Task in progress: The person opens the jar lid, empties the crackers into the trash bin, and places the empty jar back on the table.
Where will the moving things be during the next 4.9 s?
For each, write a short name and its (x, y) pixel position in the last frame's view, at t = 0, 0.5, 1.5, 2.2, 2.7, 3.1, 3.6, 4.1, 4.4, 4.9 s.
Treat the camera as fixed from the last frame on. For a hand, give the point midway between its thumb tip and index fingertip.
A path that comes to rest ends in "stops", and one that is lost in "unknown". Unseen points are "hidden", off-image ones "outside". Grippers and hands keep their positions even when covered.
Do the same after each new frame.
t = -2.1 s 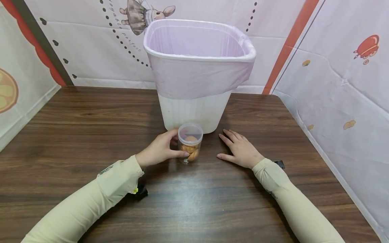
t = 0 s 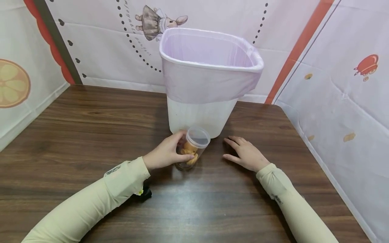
right hand: (222, 148) (222, 145) (219, 142) (216, 142) (213, 139) (211, 138) (210, 136) stops

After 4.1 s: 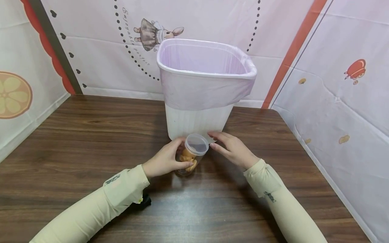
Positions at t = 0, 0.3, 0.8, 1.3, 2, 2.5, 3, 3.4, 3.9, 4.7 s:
right hand: (207, 139) (206, 139) (206, 138) (204, 138) (199, 141) (198, 141) (194, 141) (194, 143) stops

